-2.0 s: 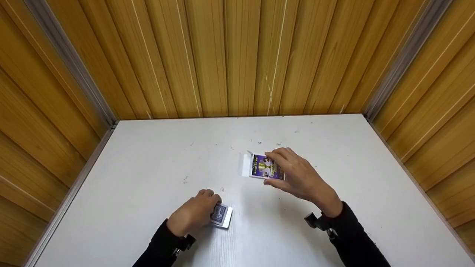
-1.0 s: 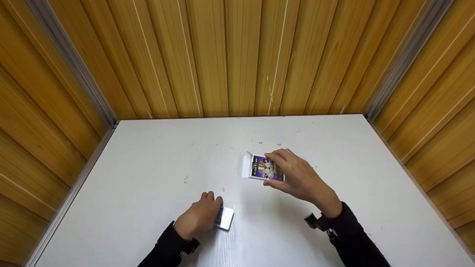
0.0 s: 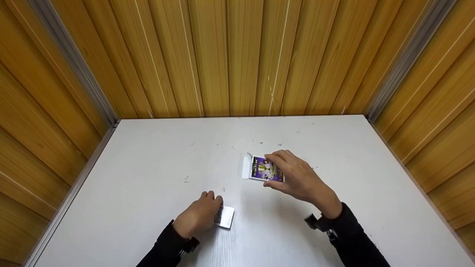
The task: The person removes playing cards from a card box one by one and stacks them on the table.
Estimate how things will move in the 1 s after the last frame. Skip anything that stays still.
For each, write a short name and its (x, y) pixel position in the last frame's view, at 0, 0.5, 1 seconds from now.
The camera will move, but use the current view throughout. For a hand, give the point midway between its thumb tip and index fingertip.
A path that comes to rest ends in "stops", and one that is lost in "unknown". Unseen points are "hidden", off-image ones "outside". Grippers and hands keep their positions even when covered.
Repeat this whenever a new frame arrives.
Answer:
left hand: (217, 215) (219, 218) (227, 194)

